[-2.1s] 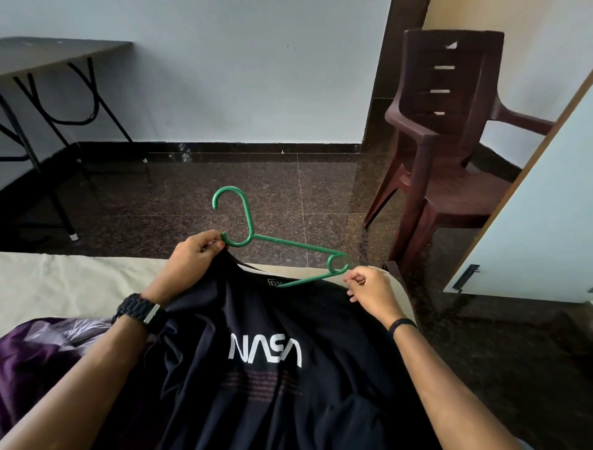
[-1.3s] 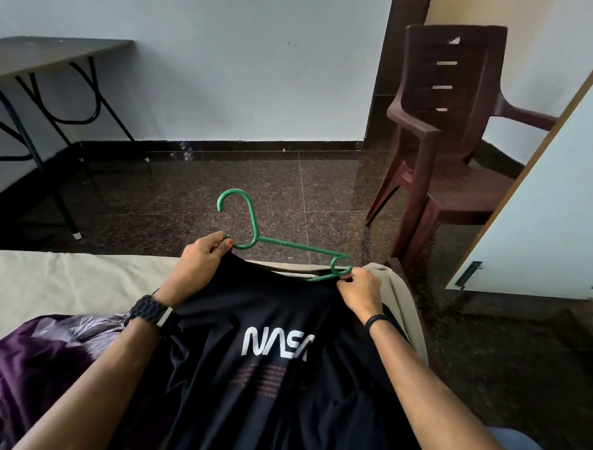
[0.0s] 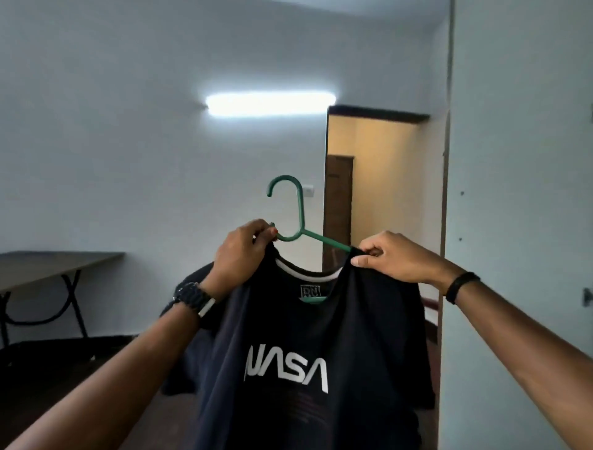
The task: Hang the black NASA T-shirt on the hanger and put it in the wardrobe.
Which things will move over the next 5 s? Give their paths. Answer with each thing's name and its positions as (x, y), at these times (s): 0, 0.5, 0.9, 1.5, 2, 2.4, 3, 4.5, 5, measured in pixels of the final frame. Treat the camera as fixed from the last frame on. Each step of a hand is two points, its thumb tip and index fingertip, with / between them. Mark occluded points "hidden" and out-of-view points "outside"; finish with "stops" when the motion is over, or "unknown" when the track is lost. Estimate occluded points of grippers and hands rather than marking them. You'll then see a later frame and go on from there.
black NASA T-shirt: (296, 394) (324, 357) (332, 338) (474, 300) outside outside outside outside outside
green plastic hanger: (303, 237) (325, 183) (341, 162) (485, 127) outside outside outside outside outside
left hand: (271, 227)/(273, 240) (282, 195)/(283, 206) (289, 164)/(291, 172) (446, 137)/(437, 133) outside outside outside outside unknown
right hand: (350, 259)/(366, 267) (380, 196)/(384, 206) (441, 201)/(438, 202) outside outside outside outside unknown

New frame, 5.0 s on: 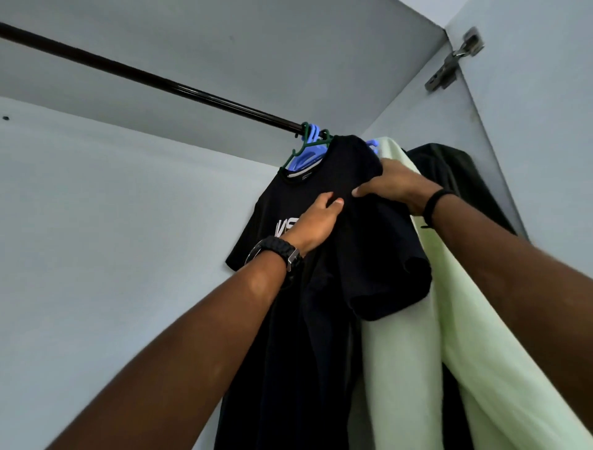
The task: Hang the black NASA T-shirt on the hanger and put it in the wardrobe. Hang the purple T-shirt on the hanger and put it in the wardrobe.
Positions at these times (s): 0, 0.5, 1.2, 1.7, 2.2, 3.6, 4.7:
black NASA T-shirt: (310, 288) (395, 315) hidden hidden hidden hidden hidden
left hand: (342, 196)/(334, 190) (402, 349)/(384, 300) unknown
right hand: (352, 196)/(356, 181) (427, 364)/(415, 324) unknown

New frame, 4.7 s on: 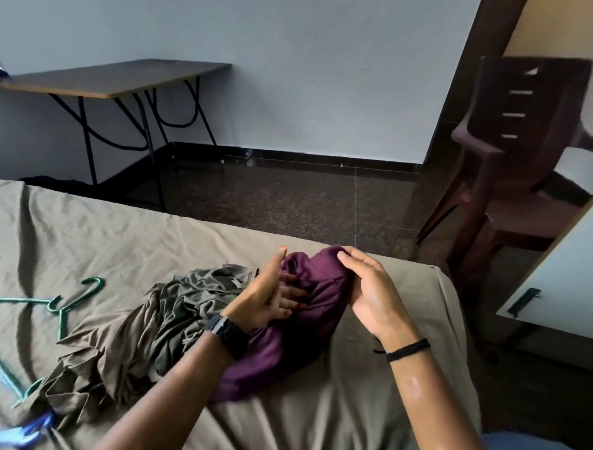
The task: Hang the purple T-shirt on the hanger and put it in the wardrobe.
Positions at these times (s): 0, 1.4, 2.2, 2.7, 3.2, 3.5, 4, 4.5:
purple tree-print T-shirt: (292, 320) (460, 260) (416, 255) (411, 287) (403, 244) (413, 209) (480, 88) (482, 83)
left hand: (287, 250)/(307, 280) (442, 130)/(457, 67) (365, 94)/(366, 101) (429, 184)/(448, 183) (400, 57)/(384, 59) outside outside unknown
right hand: (334, 257)/(326, 253) (501, 128)/(510, 96) (506, 133)/(508, 130) (450, 140)/(448, 131) (514, 150)/(494, 158) (586, 90)/(572, 64) unknown

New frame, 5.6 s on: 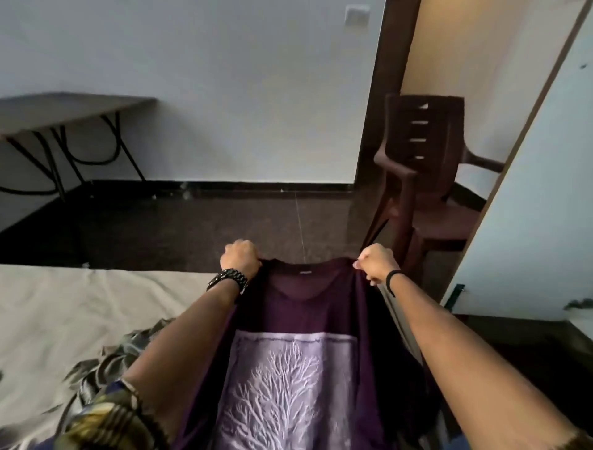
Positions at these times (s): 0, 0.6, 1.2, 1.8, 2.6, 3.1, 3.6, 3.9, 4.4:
purple tree-print T-shirt: (296, 390) (290, 414) (286, 378) (286, 378) (286, 378) (286, 378) (286, 378) (293, 392) (293, 393)
blue plastic hanger: hidden hidden outside outside outside (279, 279) (339, 283) (349, 266) (345, 264)
left hand: (258, 262)/(252, 258) (246, 309)/(244, 296) outside outside (28, 438)/(19, 432) (230, 331)/(246, 320) (274, 288)/(284, 283) (262, 284)/(253, 283) (260, 286)/(248, 287)
right hand: (357, 263)/(358, 266) (312, 297)/(307, 286) (21, 436)/(2, 421) outside (86, 412)/(70, 397) (287, 331)/(292, 313) (376, 297)/(374, 287) (384, 286)/(379, 273) (384, 281)/(377, 277)

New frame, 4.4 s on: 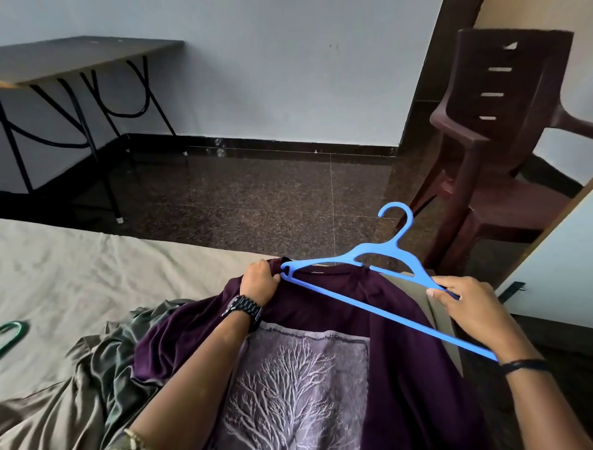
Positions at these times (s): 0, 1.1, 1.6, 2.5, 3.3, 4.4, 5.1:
purple tree-print T-shirt: (306, 385) (303, 387) (301, 375) (298, 374) (310, 356) (429, 150) (447, 63)
blue plastic hanger: (380, 269) (346, 264) (300, 231) (289, 236) (305, 227) outside hidden
left hand: (275, 271)/(263, 270) (272, 280)/(271, 282) (263, 238)/(265, 239) (264, 238)/(260, 240) (273, 225)/(262, 231) outside outside
right hand: (429, 289)/(419, 281) (393, 273)/(384, 263) (345, 239)/(342, 226) (353, 290)/(360, 285) (384, 250)/(369, 248) outside unknown

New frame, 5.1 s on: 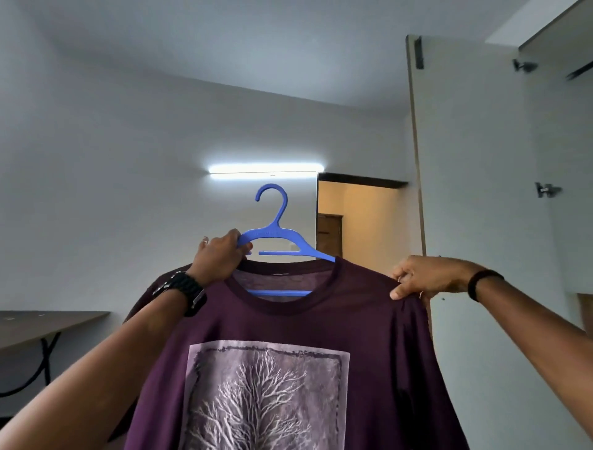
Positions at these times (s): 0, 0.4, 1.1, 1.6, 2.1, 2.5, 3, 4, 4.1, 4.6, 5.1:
purple tree-print T-shirt: (278, 394) (317, 370) (549, 343) outside outside outside outside outside outside outside outside
blue plastic hanger: (276, 246) (304, 221) (498, 217) outside outside outside outside outside outside outside outside
left hand: (246, 241)/(238, 246) (272, 223)/(268, 223) (519, 263)/(495, 235) outside outside outside outside outside outside outside outside
right hand: (390, 298)/(389, 298) (381, 251)/(395, 260) outside outside outside outside outside outside outside outside outside

